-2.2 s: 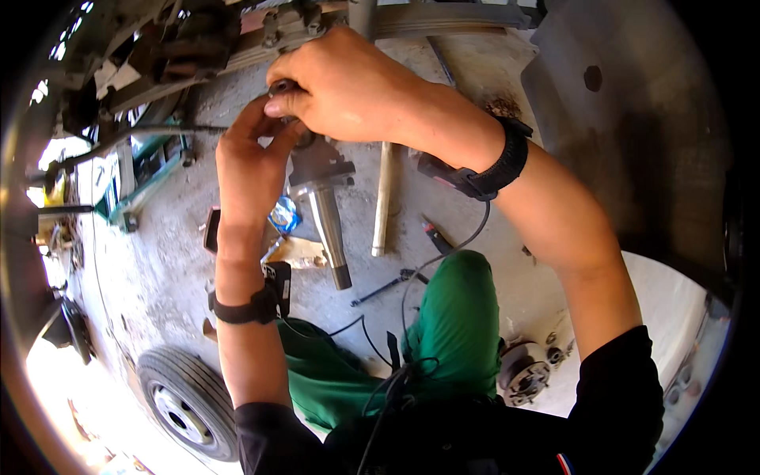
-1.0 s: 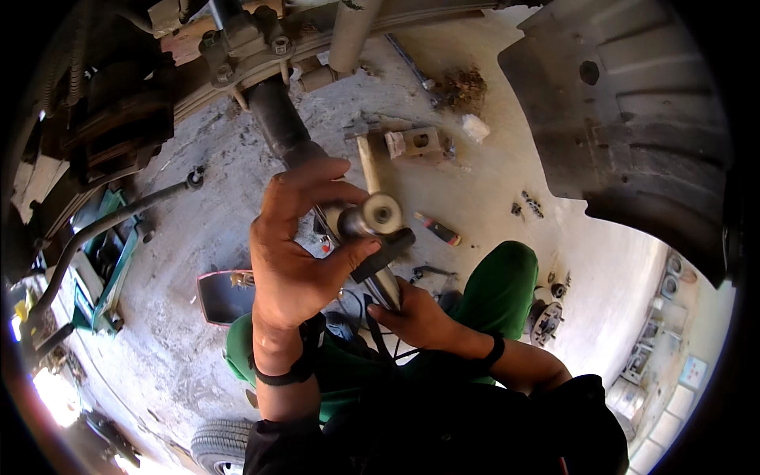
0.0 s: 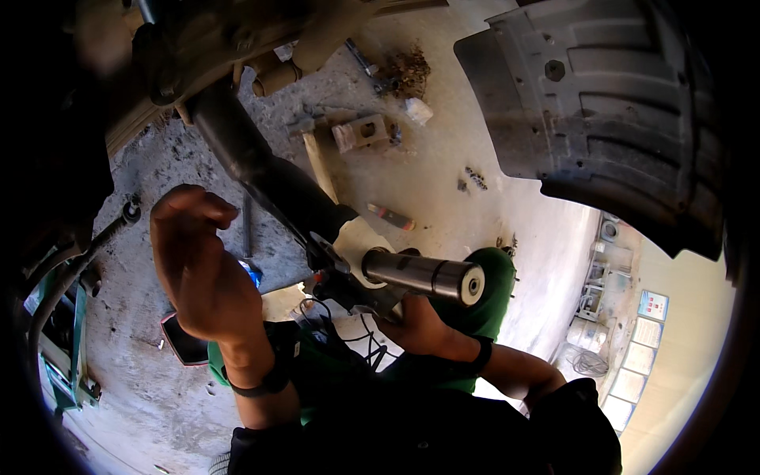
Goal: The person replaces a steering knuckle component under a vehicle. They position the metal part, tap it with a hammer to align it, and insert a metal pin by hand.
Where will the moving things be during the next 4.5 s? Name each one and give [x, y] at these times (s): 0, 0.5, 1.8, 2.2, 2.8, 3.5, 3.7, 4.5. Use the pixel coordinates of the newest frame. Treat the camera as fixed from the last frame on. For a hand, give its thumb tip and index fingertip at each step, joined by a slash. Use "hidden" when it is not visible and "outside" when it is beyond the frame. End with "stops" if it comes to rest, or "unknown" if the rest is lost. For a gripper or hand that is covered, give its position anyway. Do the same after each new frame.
thick steel kingpin: [424, 275] [424, 275] [424, 275] [411, 306] [425, 327] [423, 345] [417, 339] [286, 140]
left hand: [210, 252]/[199, 190] outside/[171, 293] [356, 325]/[255, 287] [477, 284]/[374, 192] [510, 269]/[444, 261] [499, 269]/[429, 290] [517, 305]/[439, 250] [245, 313]/[217, 284]
right hand: [377, 319]/[377, 289] [368, 327]/[376, 308] [373, 342]/[368, 316] stops

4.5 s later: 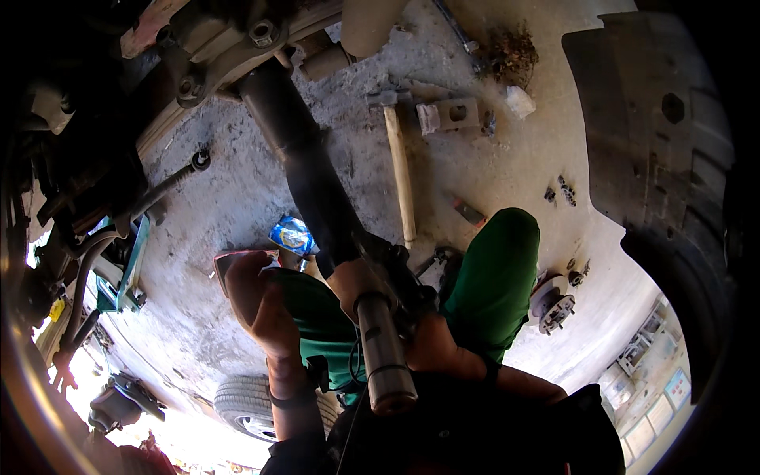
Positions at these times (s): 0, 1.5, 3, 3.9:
steering knuckle with spindle: [386, 283] [359, 237] [366, 186] [369, 182]
wooden-handled hammer: [399, 157] [399, 157] [553, 354] [536, 358]
left hand: [270, 287]/[254, 255] [291, 192]/[330, 183] [297, 160]/[341, 170] [295, 161]/[333, 171]
right hand: [388, 335]/[397, 309] [388, 164]/[398, 153] [522, 364]/[550, 322] [513, 370]/[540, 334]

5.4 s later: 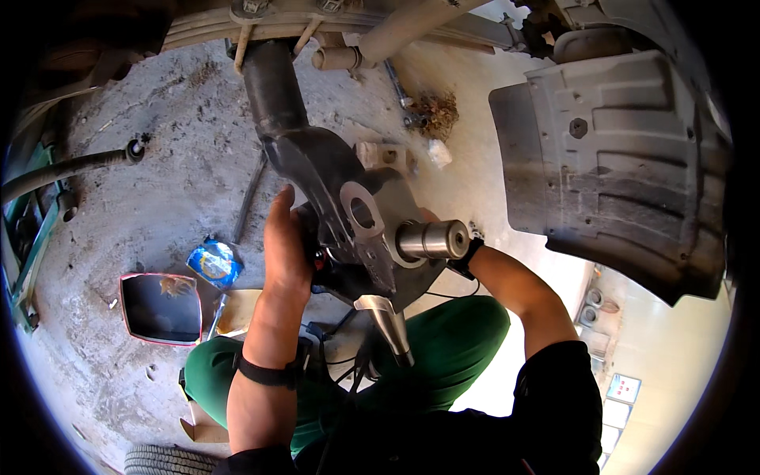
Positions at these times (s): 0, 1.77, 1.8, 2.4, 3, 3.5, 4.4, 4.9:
thick steel kingpin: [432, 240] [456, 254] [454, 256] [449, 264] hidden hidden hidden hidden
steering knuckle with spindle: [374, 261] [370, 268] [370, 268] [368, 269] [360, 286] [359, 282] [376, 292] [362, 282]
left hand: [287, 183]/[341, 196] [299, 187]/[353, 193] [299, 187]/[353, 192] [297, 191]/[346, 187] [307, 195]/[350, 198] [306, 214]/[347, 216] [298, 227]/[335, 220] [300, 231]/[336, 217]
right hand: [396, 232]/[401, 218] [407, 139]/[384, 173] [403, 144]/[384, 176] [414, 153]/[385, 188] [414, 150]/[385, 183] [433, 140]/[399, 180] [488, 307]/[452, 241] [458, 268]/[437, 237]

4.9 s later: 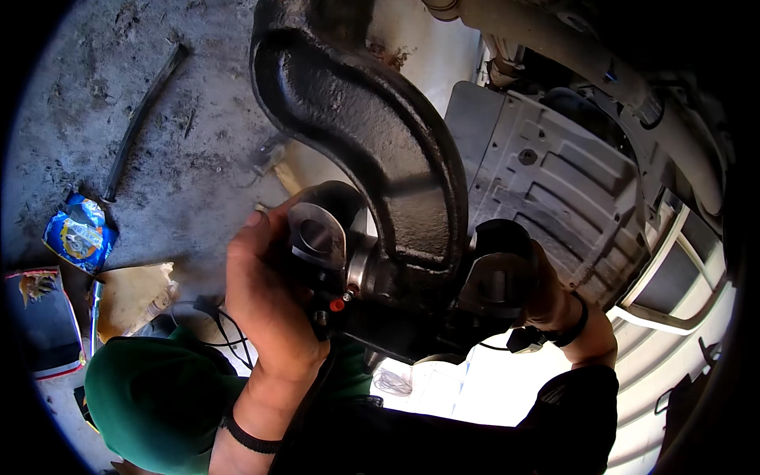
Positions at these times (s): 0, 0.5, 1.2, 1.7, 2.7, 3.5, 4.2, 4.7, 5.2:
steering knuckle with spindle: [398, 327] [396, 328] [396, 325] [393, 327] [393, 327] [396, 328] [395, 328] [412, 307] [302, 247]
left hand: [248, 217]/[310, 200] [253, 213]/[319, 198] [257, 208]/[319, 199] [260, 208]/[318, 204] [257, 214]/[313, 204] [259, 215]/[309, 196] [256, 214]/[308, 197] [247, 206]/[306, 193] [207, 204]/[257, 182]
right hand: [519, 322]/[471, 271] [511, 326]/[477, 282] [489, 313]/[479, 276] [484, 313]/[475, 286] [483, 311]/[473, 282] [479, 312]/[470, 280] [474, 315]/[463, 280] [477, 300]/[464, 292] [530, 251]/[438, 256]

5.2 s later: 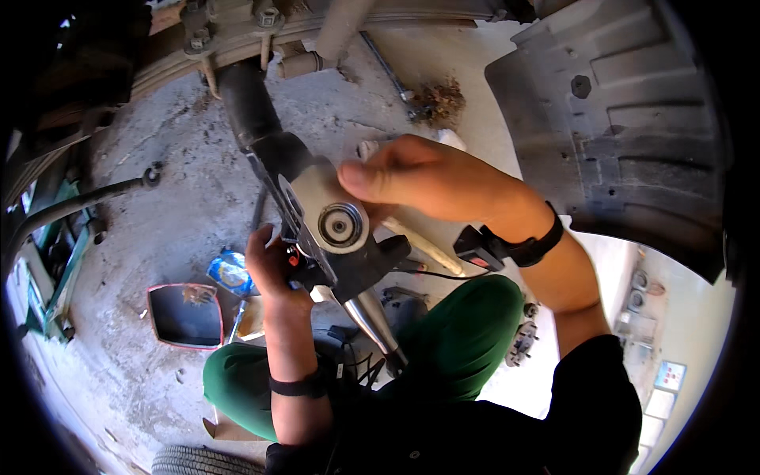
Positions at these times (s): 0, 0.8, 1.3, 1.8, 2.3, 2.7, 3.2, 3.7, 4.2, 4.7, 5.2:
steering knuckle with spindle: [348, 255] [257, 232] [286, 223] [298, 208] [310, 207] [312, 207] [307, 210] [302, 209] [288, 211] [231, 230] [203, 290]
wooden-handled hammer: [410, 235] [391, 224] [388, 191] [428, 172] [397, 189] [391, 201] [388, 196] [383, 199] [398, 170] [428, 219] [408, 226]
left hand: [265, 227]/[302, 216] [254, 225]/[290, 205] [276, 207]/[307, 197] [294, 230]/[293, 214] [308, 242]/[293, 224] [281, 212]/[299, 207] [275, 215]/[285, 216] [279, 214]/[293, 205] [256, 217]/[271, 210] [249, 203]/[275, 190] [220, 250]/[243, 233]
right hand: [347, 167]/[358, 217] [398, 228]/[396, 221] [394, 202]/[401, 200] [433, 232]/[412, 206] [398, 239]/[389, 217] [396, 242]/[393, 222] [396, 244]/[391, 225] [395, 234]/[393, 215] [399, 183]/[406, 174] [387, 225]/[392, 212] [404, 216]/[411, 210]

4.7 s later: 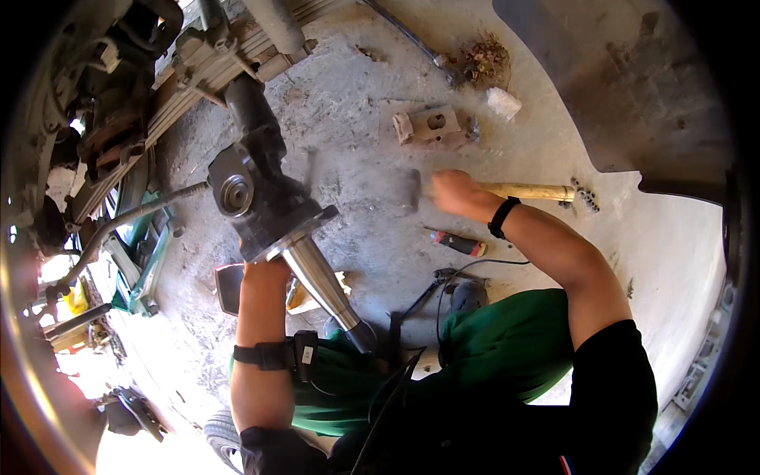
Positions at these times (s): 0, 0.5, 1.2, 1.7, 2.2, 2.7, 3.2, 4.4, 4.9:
steering knuckle with spindle: [275, 216] [264, 226] [277, 300] [295, 318] [295, 316] [290, 288] [268, 267] [282, 218] [282, 218]
wooden-handled hammer: [481, 190] [457, 199] stops
thin metal lock pin: hidden [290, 282] [290, 282] [290, 282] [290, 282] [290, 282] [290, 282] [303, 277] [256, 287]
left hand: [259, 191]/[281, 177] [236, 230]/[257, 216] [228, 271]/[246, 253] [228, 275]/[249, 258] [237, 272]/[257, 256] [237, 249]/[259, 240] [231, 254]/[249, 238] [297, 302]/[295, 298] [266, 297]/[272, 302]
right hand: [436, 199]/[441, 185] [453, 188]/[463, 182] [479, 184]/[488, 189] [483, 184]/[492, 192] [485, 186]/[494, 194] [486, 186]/[493, 192] [477, 182]/[485, 187] [449, 220]/[451, 217] [340, 178]/[330, 207]

